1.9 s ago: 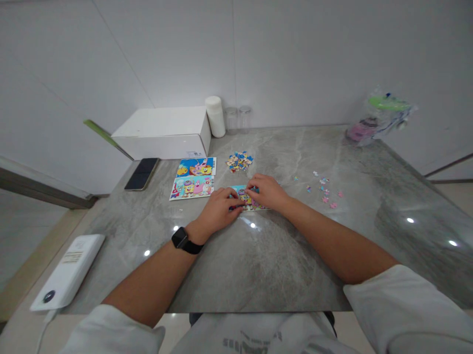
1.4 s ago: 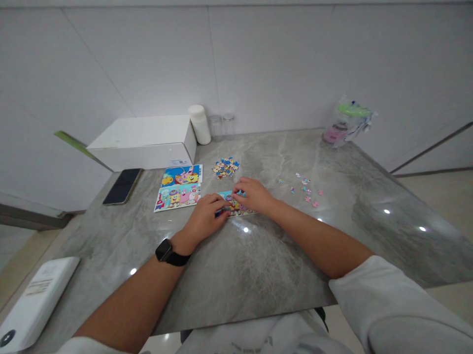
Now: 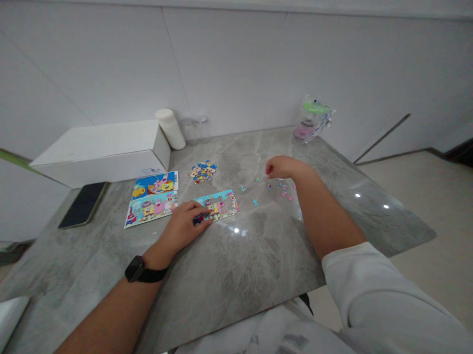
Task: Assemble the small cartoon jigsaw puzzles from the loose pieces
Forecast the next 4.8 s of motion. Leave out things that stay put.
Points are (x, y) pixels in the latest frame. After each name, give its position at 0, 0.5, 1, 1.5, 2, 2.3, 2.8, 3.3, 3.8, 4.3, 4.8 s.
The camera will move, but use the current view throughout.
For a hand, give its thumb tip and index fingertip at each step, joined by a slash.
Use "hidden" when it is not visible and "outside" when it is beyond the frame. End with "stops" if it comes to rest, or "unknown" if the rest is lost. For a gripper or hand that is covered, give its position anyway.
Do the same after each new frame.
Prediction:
small purple-blue jigsaw piece: (269, 187) (269, 187) (258, 189) (223, 193) (203, 203) (200, 206) (196, 207) (197, 208) (201, 207) (209, 204) (209, 204)
left hand: (211, 220)/(212, 213) (197, 205)/(198, 204) (197, 206)/(200, 202) (199, 208)/(202, 204) (202, 207)/(201, 209) (199, 205)/(200, 210) (199, 205)/(199, 210) (200, 204)/(198, 212) (205, 211)/(205, 206) (210, 217)/(212, 206) (211, 218)/(213, 206)
right hand: (270, 178)/(267, 176) (271, 192)/(270, 187) (265, 190)/(259, 190) (222, 196)/(227, 193) (202, 205)/(209, 201) (200, 211)/(206, 204) (205, 211)/(197, 202) (206, 208)/(201, 207) (215, 196)/(212, 197) (217, 202)/(214, 203) (216, 204)/(214, 204)

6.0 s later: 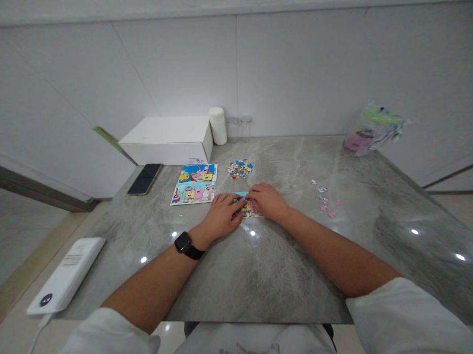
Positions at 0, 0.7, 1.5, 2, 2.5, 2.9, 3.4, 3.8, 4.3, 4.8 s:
small multicolored jigsaw piece: hidden hidden (293, 184) (271, 183) (251, 193) (244, 199) stops
left hand: (244, 214)/(248, 203) (242, 209)/(247, 200) (235, 202)/(239, 195) (233, 200)/(237, 194) (238, 202)/(239, 196) (242, 205)/(241, 198) (240, 204)/(242, 198) (237, 201)/(238, 199) (235, 199)/(235, 202) (239, 204)/(238, 199)
right hand: (250, 201)/(247, 200) (298, 175)/(293, 173) (297, 189)/(293, 188) (272, 187)/(270, 185) (249, 198)/(250, 193) (240, 202)/(245, 199) (240, 202)/(244, 202) (238, 207)/(245, 208) (243, 204)/(237, 198) (243, 204)/(242, 201)

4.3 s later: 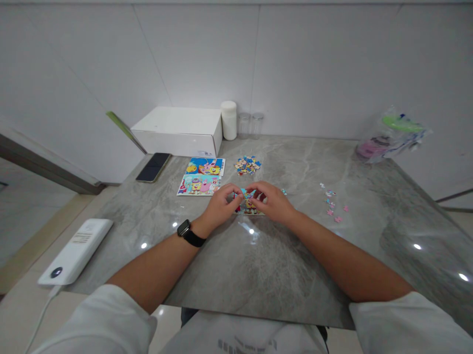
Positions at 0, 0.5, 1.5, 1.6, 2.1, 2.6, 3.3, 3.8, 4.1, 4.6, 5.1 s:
left hand: (242, 195)/(242, 197) (246, 200)/(245, 195) (242, 202)/(244, 198) (242, 203)/(244, 198) (241, 203)/(243, 198) (241, 203)/(242, 198) (237, 202)/(245, 199) (238, 204)/(246, 201) (239, 205)/(248, 203) (234, 201)/(242, 202) (235, 202)/(244, 203)
right hand: (249, 200)/(244, 194) (249, 200)/(248, 198) (255, 200)/(249, 199) (255, 200)/(250, 199) (255, 200)/(249, 200) (254, 200)/(249, 200) (255, 199)/(250, 199) (251, 204)/(250, 203) stops

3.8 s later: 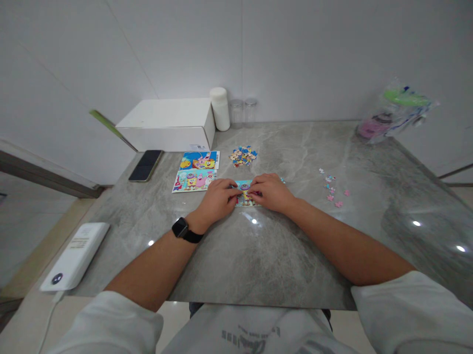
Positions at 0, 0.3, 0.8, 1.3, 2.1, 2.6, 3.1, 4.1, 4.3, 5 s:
left hand: (235, 197)/(244, 193) (237, 197)/(246, 195) (231, 194)/(240, 194) (232, 195)/(242, 195) (234, 195)/(246, 191) (231, 183)/(235, 176) (217, 173)/(221, 188) (221, 178)/(225, 192) stops
right hand: (249, 196)/(248, 194) (249, 196)/(248, 195) (249, 196)/(249, 196) (250, 196)/(248, 195) (249, 196)/(246, 196) (258, 180)/(251, 179) (302, 142)/(295, 140) (313, 163)/(310, 161) (291, 175)/(287, 173) (286, 184)/(284, 180)

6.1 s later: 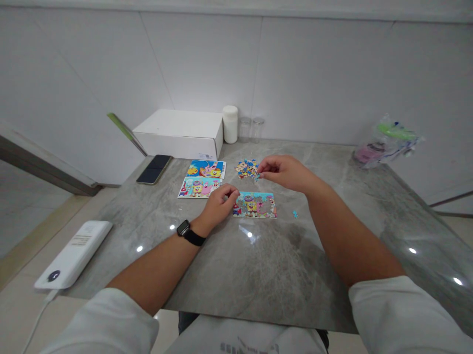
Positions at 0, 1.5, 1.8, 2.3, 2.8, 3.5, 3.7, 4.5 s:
small turquoise jigsaw piece: (257, 176) (243, 194) (242, 199) (243, 199) (240, 195) (238, 195) (242, 200) (240, 203)
left hand: (237, 192)/(237, 198) (236, 198)/(239, 197) (238, 209)/(241, 198) (242, 209)/(241, 202) (237, 194)/(236, 196) (237, 192)/(233, 198) (234, 201)/(238, 196) (241, 216)/(243, 199)
right hand: (259, 176)/(258, 176) (251, 199)/(247, 200) (250, 203)/(245, 204) (249, 202)/(245, 202) (243, 199)/(244, 198) (246, 200)/(240, 199) (248, 203)/(244, 203) (245, 206)/(242, 207)

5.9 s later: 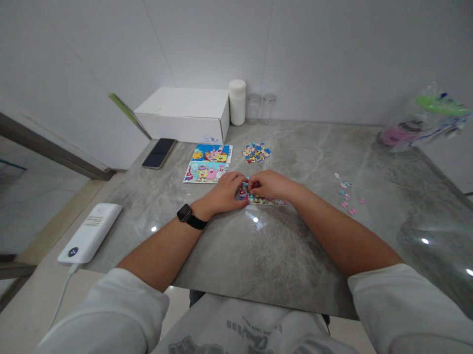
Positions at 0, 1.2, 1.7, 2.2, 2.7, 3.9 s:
left hand: (248, 202)/(250, 186) (248, 202)/(250, 186) (245, 193)/(248, 183) (245, 192)/(246, 183) (246, 194)/(247, 184) (248, 195)/(247, 185)

